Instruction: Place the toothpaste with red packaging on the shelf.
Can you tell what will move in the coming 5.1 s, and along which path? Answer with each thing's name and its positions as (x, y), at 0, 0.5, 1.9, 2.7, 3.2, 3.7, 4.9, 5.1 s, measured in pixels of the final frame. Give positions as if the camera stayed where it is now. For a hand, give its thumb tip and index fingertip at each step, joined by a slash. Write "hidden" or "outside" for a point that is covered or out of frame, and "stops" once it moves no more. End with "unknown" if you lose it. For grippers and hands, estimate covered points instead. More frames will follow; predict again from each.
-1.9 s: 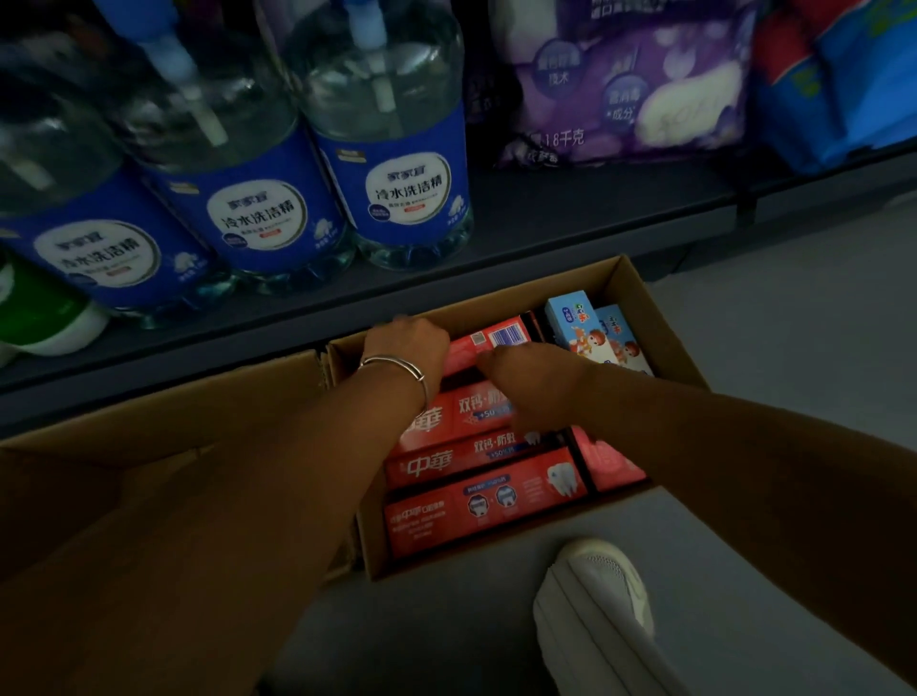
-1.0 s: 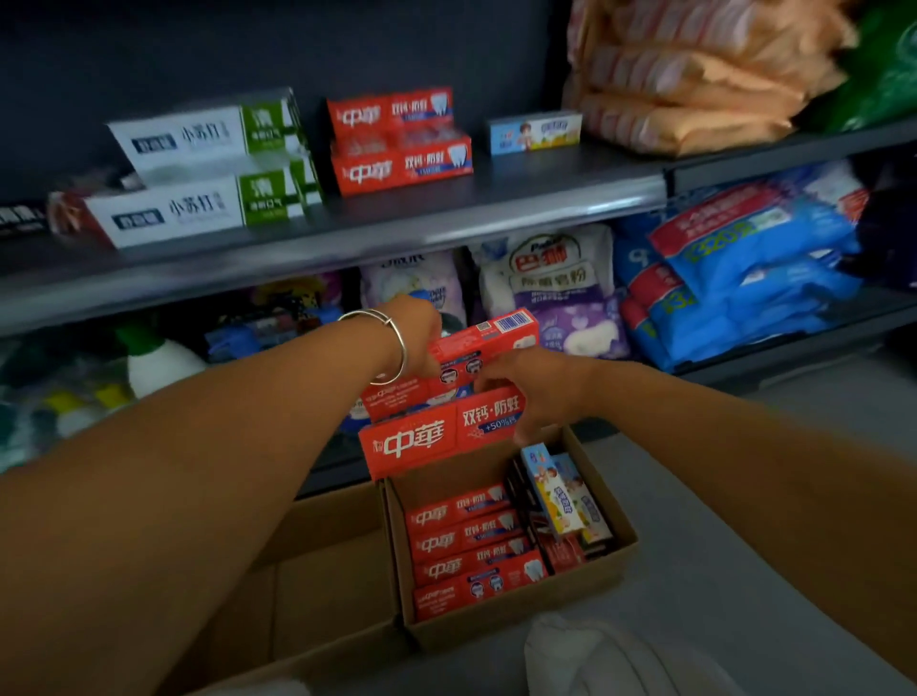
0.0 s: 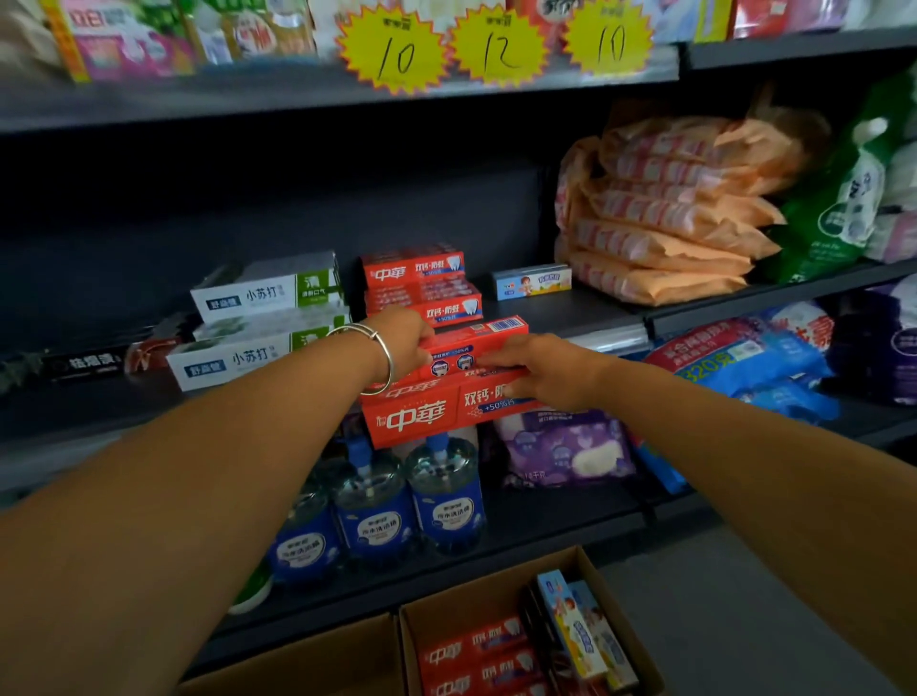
red toothpaste box: (447, 352) (440, 310) (421, 271) (424, 272) (426, 273) (406, 283) (411, 272) (413, 274)
red toothpaste box: (449, 405) (445, 360) (425, 322) stops
left hand: (433, 352)/(431, 347) (427, 317)/(423, 295) (402, 271)/(399, 253) (406, 272)/(403, 252) (409, 280)/(402, 253) (403, 283)/(411, 258) (381, 297)/(365, 260) (378, 292)/(368, 255)
right hand: (503, 387)/(473, 358) (494, 346)/(470, 320) (456, 314)/(447, 294) (458, 311)/(448, 295) (450, 261)/(482, 260) (440, 286)/(442, 265) (448, 280)/(443, 244) (451, 282)/(447, 249)

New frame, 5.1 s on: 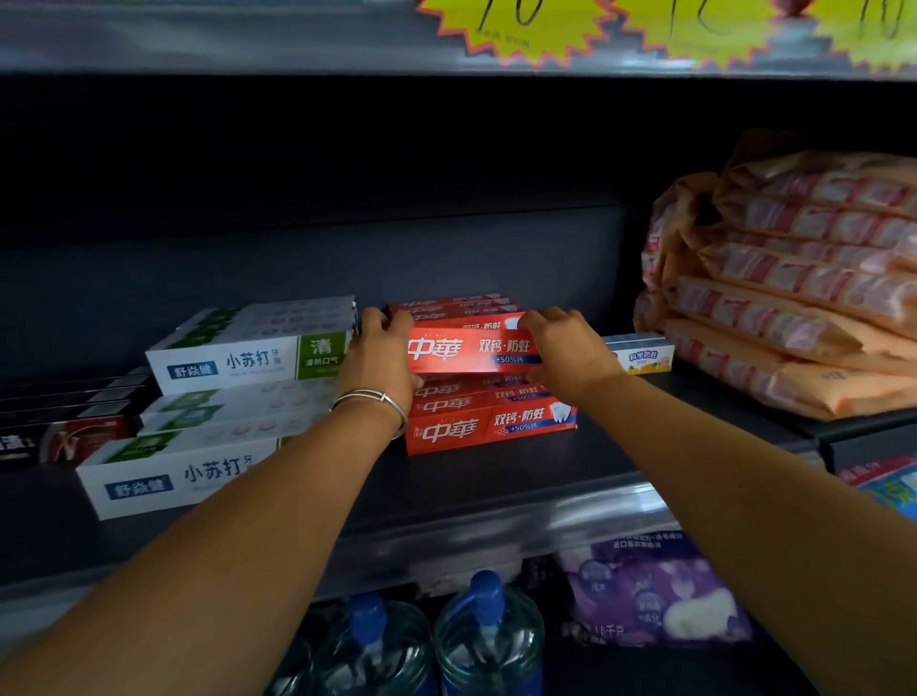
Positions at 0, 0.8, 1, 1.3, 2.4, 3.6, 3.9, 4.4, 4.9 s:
left hand: (416, 372)/(405, 316) (395, 346)/(392, 352) (395, 352)/(393, 357) (397, 364)/(394, 363) (420, 376)/(409, 361) (472, 425)/(471, 388) (539, 589)/(531, 488) outside outside
right hand: (523, 364)/(518, 314) (523, 340)/(520, 308) (518, 338)/(516, 308) (511, 336)/(511, 311) (515, 338)/(520, 322) (581, 438)/(549, 379) (622, 599)/(580, 498) outside outside

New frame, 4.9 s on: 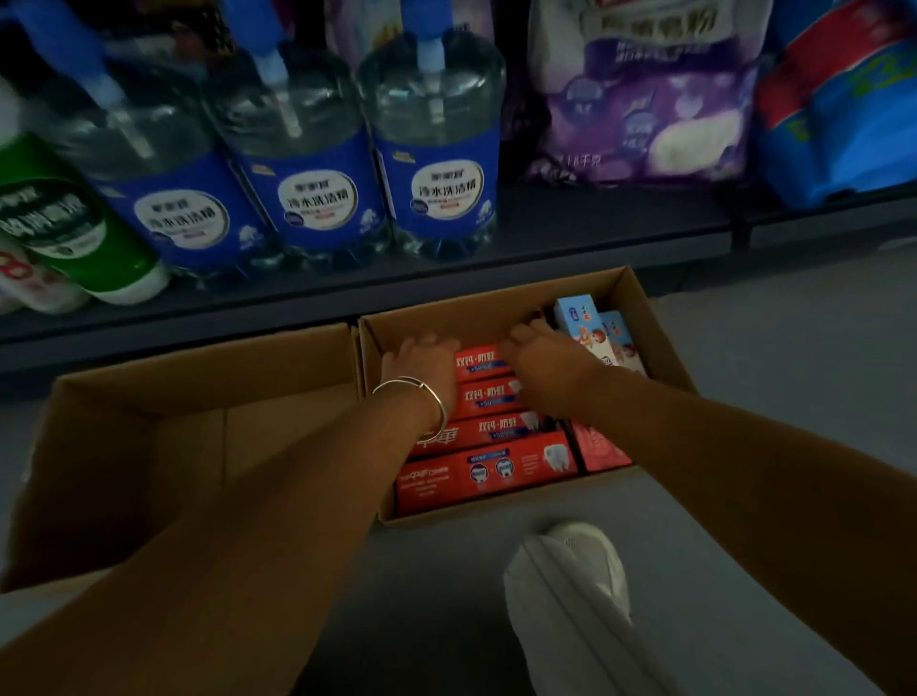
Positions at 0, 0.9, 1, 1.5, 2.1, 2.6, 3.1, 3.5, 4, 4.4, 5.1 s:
red toothpaste box: (470, 431) (468, 413) (468, 408) (480, 388) (482, 389) (489, 364) (502, 264) outside hidden hidden hidden
red toothpaste box: (486, 472) (486, 472) (486, 472) (486, 472) (490, 474) (489, 449) (494, 351) (500, 117) hidden hidden hidden
left hand: (453, 387)/(458, 336) (448, 407)/(455, 374) (449, 403)/(456, 371) (479, 435)/(486, 411) (481, 477)/(473, 450) (478, 461)/(482, 415) (474, 364)/(488, 306) (471, 136)/(509, 77) unknown
right hand: (507, 391)/(496, 345) (493, 418)/(484, 399) (495, 417)/(486, 395) (515, 406)/(516, 361) (502, 402)/(503, 358) (512, 368)/(521, 358) (540, 254)/(541, 258) outside unknown

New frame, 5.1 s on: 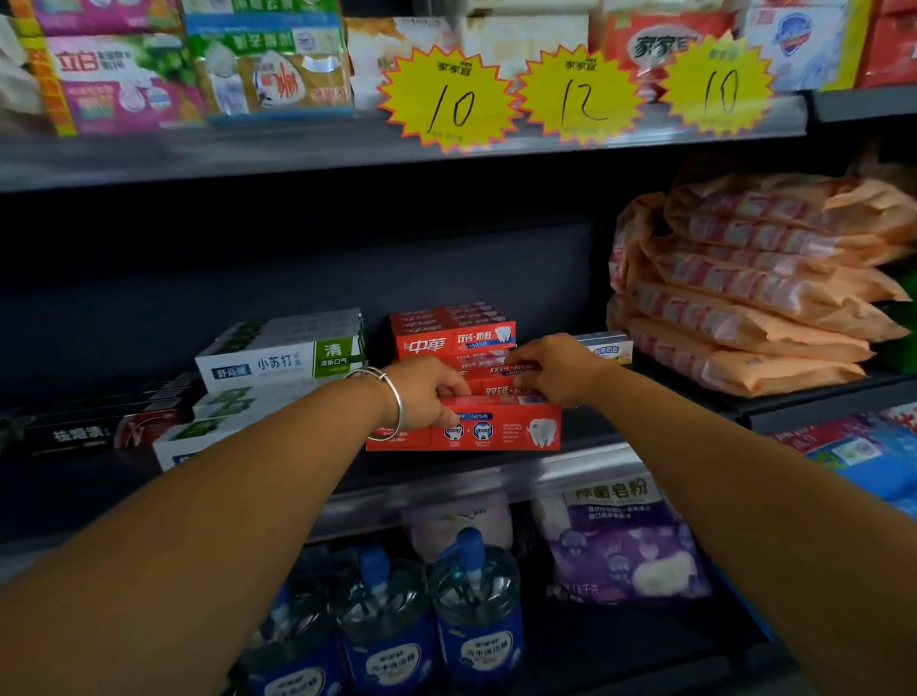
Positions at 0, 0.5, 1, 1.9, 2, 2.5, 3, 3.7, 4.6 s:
red toothpaste box: (477, 383) (477, 390) (486, 400) (478, 421) stops
red toothpaste box: (464, 428) (460, 433) (459, 427) (463, 392) (465, 379) (465, 374) (462, 369) (478, 400) (507, 426)
left hand: (460, 422)/(474, 399) (457, 429)/(470, 411) (455, 423)/(468, 403) (454, 402)/(462, 371) (454, 395)/(460, 358) (457, 394)/(466, 332) (448, 403)/(447, 342) (451, 427)/(454, 366) (456, 418)/(463, 390)
right hand: (507, 381)/(501, 362) (505, 395)/(496, 375) (531, 391)/(523, 379) (531, 349)/(523, 354) (528, 334)/(526, 352) (513, 378)/(516, 366) (517, 389)/(517, 347) (527, 395)/(518, 367) (559, 404)/(559, 377)

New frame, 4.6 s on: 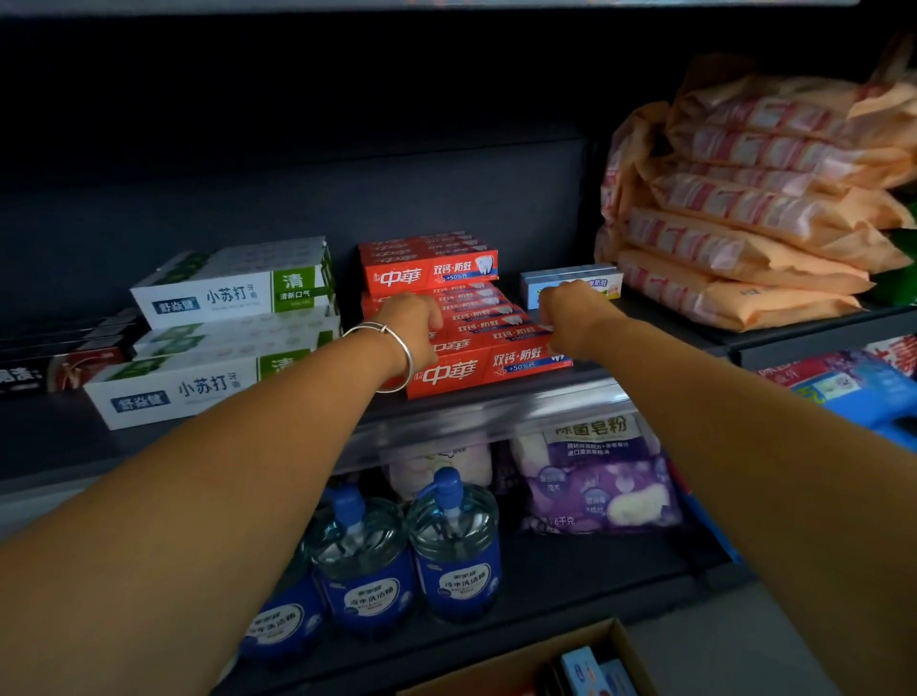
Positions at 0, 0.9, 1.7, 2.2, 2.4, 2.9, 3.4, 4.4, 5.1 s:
left hand: (431, 355)/(439, 324) (516, 482)/(500, 398) outside outside outside outside/(482, 692) outside outside outside
right hand: (543, 339)/(545, 310) (550, 499)/(528, 408) outside outside outside outside outside outside outside

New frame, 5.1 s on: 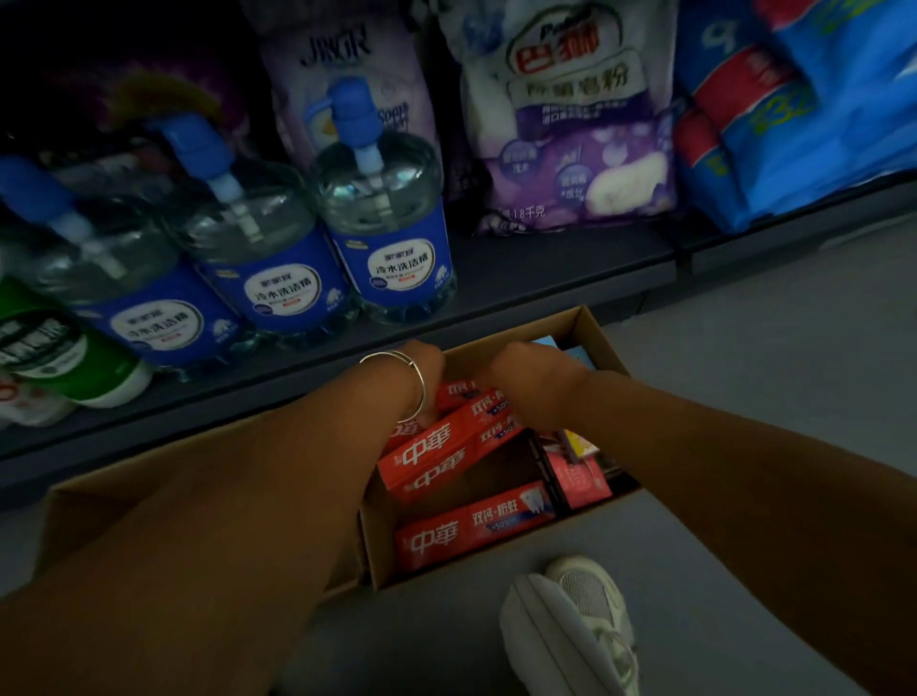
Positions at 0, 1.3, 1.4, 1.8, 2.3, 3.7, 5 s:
red toothpaste box: (423, 409) outside outside outside outside outside outside
red toothpaste box: (451, 445) hidden hidden hidden outside outside outside

